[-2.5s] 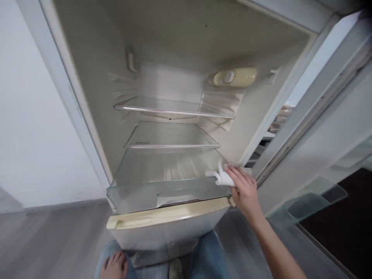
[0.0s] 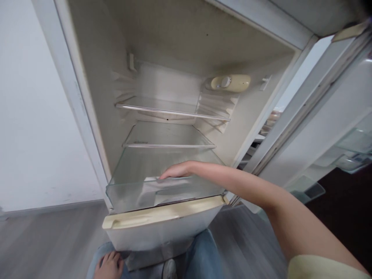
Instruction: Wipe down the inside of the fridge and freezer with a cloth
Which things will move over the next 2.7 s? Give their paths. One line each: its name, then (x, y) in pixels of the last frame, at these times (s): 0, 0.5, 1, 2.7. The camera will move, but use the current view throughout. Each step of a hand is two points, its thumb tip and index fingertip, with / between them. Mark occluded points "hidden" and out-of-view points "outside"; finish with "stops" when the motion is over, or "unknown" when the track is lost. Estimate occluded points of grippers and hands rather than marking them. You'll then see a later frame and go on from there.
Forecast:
white cloth: (156, 186) (191, 174) (219, 154) (208, 185)
right hand: (160, 175)/(167, 170) (196, 171)/(199, 179) (239, 148)/(229, 150) (217, 181)/(211, 177)

